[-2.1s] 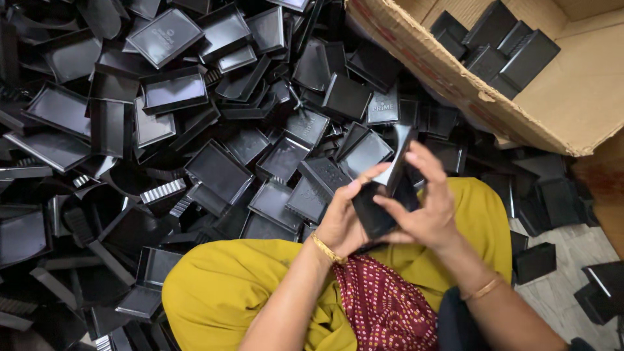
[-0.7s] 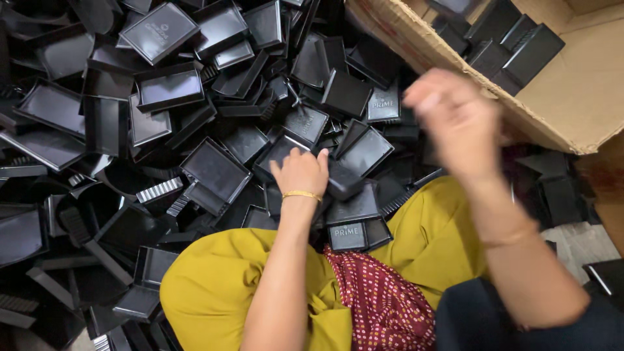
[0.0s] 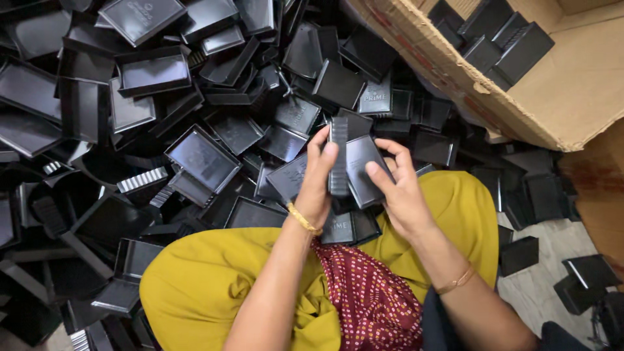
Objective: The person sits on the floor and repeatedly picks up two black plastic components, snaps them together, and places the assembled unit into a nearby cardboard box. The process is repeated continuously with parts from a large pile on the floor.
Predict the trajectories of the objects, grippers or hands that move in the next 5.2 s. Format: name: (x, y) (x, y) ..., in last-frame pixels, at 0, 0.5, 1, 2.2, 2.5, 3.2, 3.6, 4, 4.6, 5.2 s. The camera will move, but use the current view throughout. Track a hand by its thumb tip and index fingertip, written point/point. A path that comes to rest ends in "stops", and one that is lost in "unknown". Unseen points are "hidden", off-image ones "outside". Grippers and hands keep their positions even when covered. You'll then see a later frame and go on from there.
black ribbed plastic tray: (338, 158) (348, 171) (350, 167) hidden hidden hidden hidden hidden hidden hidden
black plastic lid: (368, 171) (383, 146) (360, 163) hidden hidden hidden hidden hidden hidden hidden
black ribbed plastic tray: (291, 178) (291, 178) (291, 178) (331, 153) (339, 147) (335, 167) (337, 167) hidden hidden hidden
black plastic lid: hidden hidden (360, 123) (377, 91) (380, 85) (346, 162) hidden hidden hidden hidden
black ribbed plastic tray: hidden hidden hidden hidden hidden hidden hidden (316, 155) (324, 170) (345, 187)
left hand: (325, 147)/(332, 128) (316, 141)/(342, 127) (321, 137)/(345, 120) (340, 168)/(331, 129) (351, 138)/(341, 104) (311, 123)/(335, 122) (298, 109)/(295, 134) (322, 162)/(309, 137) (287, 141)/(312, 124) (307, 132)/(325, 151)
right hand: (370, 167)/(376, 143) (369, 166)/(388, 133) (353, 177)/(370, 150) (366, 123)/(351, 112) (375, 108)/(385, 87) (347, 191)/(350, 151) (352, 182)/(362, 165) (400, 68)/(398, 55) (379, 174)/(386, 122) (365, 188)/(349, 176)

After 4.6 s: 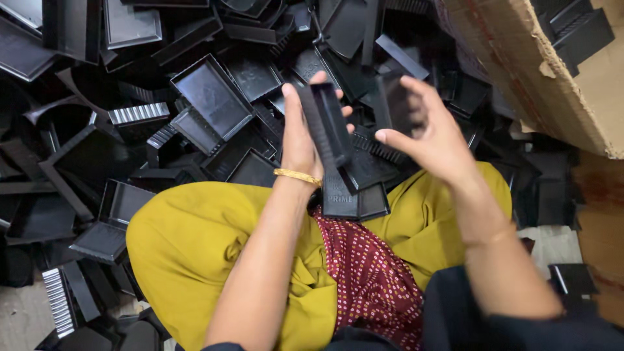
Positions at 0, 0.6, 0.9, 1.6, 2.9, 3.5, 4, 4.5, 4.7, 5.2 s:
black ribbed plastic tray: (327, 125) (345, 146) (344, 137) hidden hidden hidden hidden hidden hidden hidden
black ribbed plastic tray: hidden (289, 78) (289, 78) (328, 90) hidden hidden hidden hidden hidden hidden
black plastic lid: hidden hidden hidden hidden hidden (327, 94) (326, 121) (331, 121) hidden hidden
black ribbed plastic tray: (378, 148) (378, 148) (378, 148) (378, 148) (378, 148) (383, 138) (358, 131) (347, 134) (351, 148) (410, 95)
left hand: (293, 85)/(322, 70) (317, 79)/(331, 103) (298, 82)/(314, 104) (298, 84)/(297, 54) (313, 103)/(314, 96) (315, 106)/(309, 69) (293, 74)/(326, 68) (309, 83)/(341, 78) (331, 95)/(355, 100) (348, 96)/(337, 85)
right hand: (382, 139)/(401, 84) (365, 152)/(351, 135) (364, 153)/(373, 130) (355, 95)/(387, 51) (603, 19)/(580, 24) (368, 151)/(388, 94) (347, 147)/(366, 97) (335, 157)/(355, 109) (351, 161)/(350, 126) (436, 111)/(442, 126)

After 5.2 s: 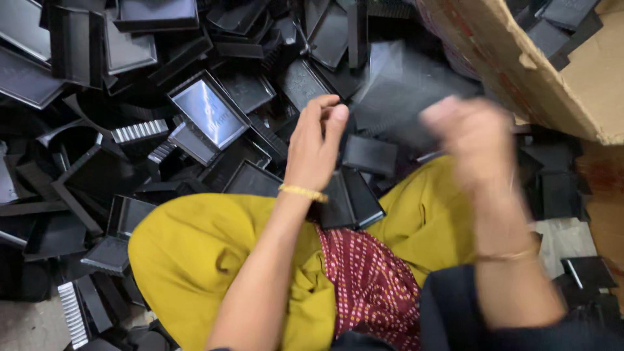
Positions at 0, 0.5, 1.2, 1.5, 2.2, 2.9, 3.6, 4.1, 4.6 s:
black ribbed plastic tray: hidden hidden hidden hidden hidden hidden (478, 218) (478, 218) (462, 211)
black plastic lid: (519, 244) (519, 244) (519, 244) (519, 244) (519, 244) (519, 244) (519, 244) (519, 244) (528, 229)
left hand: (345, 104)/(334, 95) outside (259, 61)/(240, 23) (282, 117)/(263, 87) (294, 123)/(278, 77) (267, 77)/(268, 66) (234, 73)/(240, 65) (289, 98)/(293, 88) (453, 236)/(447, 204)
right hand: (435, 112)/(443, 127) outside (282, 55)/(266, 30) (346, 93)/(341, 80) (320, 175)/(313, 155) (295, 160)/(298, 141) (370, 184)/(369, 177) (526, 275)/(540, 265) (448, 235)/(489, 218)

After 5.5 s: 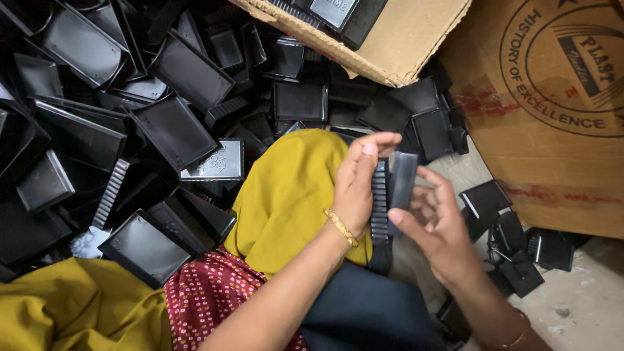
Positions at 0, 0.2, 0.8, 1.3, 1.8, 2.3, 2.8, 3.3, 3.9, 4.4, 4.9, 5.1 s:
black ribbed plastic tray: (379, 200) (379, 203) (420, 152) hidden hidden hidden hidden hidden hidden hidden hidden hidden
black plastic lid: (402, 190) (389, 199) hidden hidden hidden hidden hidden hidden hidden hidden hidden hidden
black ribbed plastic tray: hidden hidden hidden hidden (312, 158) (333, 189) (344, 191) hidden hidden hidden hidden hidden
black ribbed plastic tray: hidden hidden hidden hidden hidden hidden hidden hidden (377, 171) (327, 189) (356, 179) (360, 182)
black plastic lid: (417, 98) (417, 98) (417, 98) (417, 98) (417, 98) (417, 98) (417, 98) (417, 98) (391, 214) (390, 176) (381, 175) (366, 180)
left hand: (371, 145)/(391, 138) (368, 147)/(390, 152) (404, 124)/(376, 115) (368, 138)/(365, 121) (311, 147)/(308, 113) (306, 144)/(333, 142) (311, 135)/(303, 154) outside (392, 164)/(373, 124) (293, 146)/(335, 142) (328, 140)/(358, 130) (333, 144)/(358, 133)
right hand: (392, 217)/(411, 171) (386, 228)/(395, 182) (450, 172)/(434, 156) (376, 127)/(373, 120) (377, 187)/(381, 170) (346, 209)/(375, 156) (351, 220)/(350, 192) (429, 106)/(427, 102) (385, 225)/(382, 195) (388, 181)/(407, 133) (364, 203)/(382, 159) (352, 210)/(370, 163)

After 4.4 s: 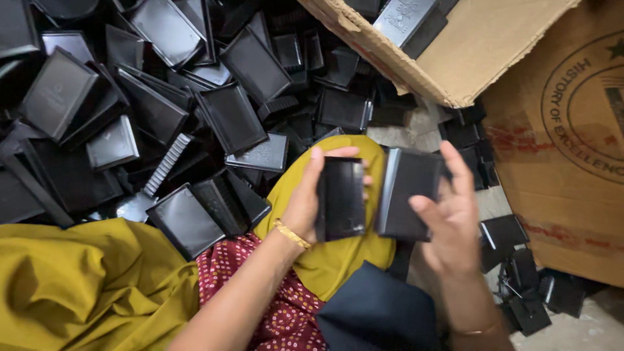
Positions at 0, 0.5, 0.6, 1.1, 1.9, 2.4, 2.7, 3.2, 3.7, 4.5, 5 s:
black ribbed plastic tray: (341, 198) (372, 192) (376, 196) (380, 210) hidden hidden hidden hidden hidden hidden hidden
black plastic lid: (408, 194) (399, 192) (385, 194) hidden hidden hidden hidden hidden hidden hidden hidden
black plastic lid: hidden hidden hidden hidden hidden (371, 199) (341, 191) (355, 187) hidden hidden hidden
black ribbed plastic tray: hidden hidden (403, 164) (403, 164) (414, 153) (400, 187) (382, 188) (370, 192) (374, 201) hidden hidden
black plastic lid: (465, 170) (465, 170) (465, 170) (465, 170) (465, 170) (465, 170) (465, 170) (465, 170) (465, 170) (469, 169) (461, 199)
left hand: (316, 151)/(356, 154) (352, 150)/(381, 145) (357, 155)/(381, 149) (390, 161)/(366, 164) (367, 142)/(381, 145) (365, 163)/(365, 131) (325, 156)/(352, 140) (337, 150)/(357, 133) (360, 156)/(373, 154) outside/(421, 9) (421, 169)/(416, 139)
right hand: (403, 200)/(428, 157) (375, 218)/(399, 178) (363, 222)/(387, 180) (377, 239)/(385, 226) (403, 161)/(427, 118) (399, 192)/(408, 157) (387, 188)/(402, 151) (363, 215)/(386, 165) (379, 216)/(369, 188) (428, 167)/(450, 125) (455, 213)/(457, 167)

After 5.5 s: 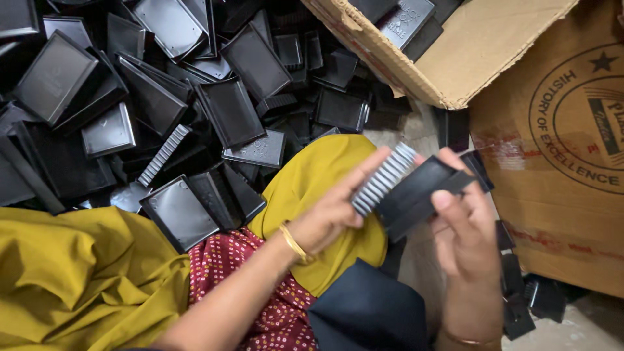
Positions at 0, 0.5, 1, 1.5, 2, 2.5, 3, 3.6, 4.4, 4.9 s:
black ribbed plastic tray: (383, 180) (404, 203) (377, 209) hidden hidden hidden hidden hidden hidden hidden
black plastic lid: (421, 198) (411, 208) hidden hidden hidden hidden hidden hidden hidden hidden
black ribbed plastic tray: hidden (471, 175) (471, 175) (465, 178) (430, 198) (388, 192) (365, 195) (374, 194) (348, 191) (306, 222)
black plastic lid: hidden hidden hidden hidden hidden (429, 246) (383, 197) (423, 205) (360, 171) hidden
left hand: (354, 219)/(382, 144) (388, 234)/(405, 168) (396, 159)/(355, 159) unknown
right hand: (438, 199)/(445, 153) (413, 212)/(409, 178) (374, 237)/(381, 220) (441, 173)/(477, 137) (423, 204)/(426, 185) (417, 252)/(404, 216) (396, 188)/(402, 165) (407, 197)/(438, 144) (348, 186)/(360, 138) (302, 220)/(292, 198)

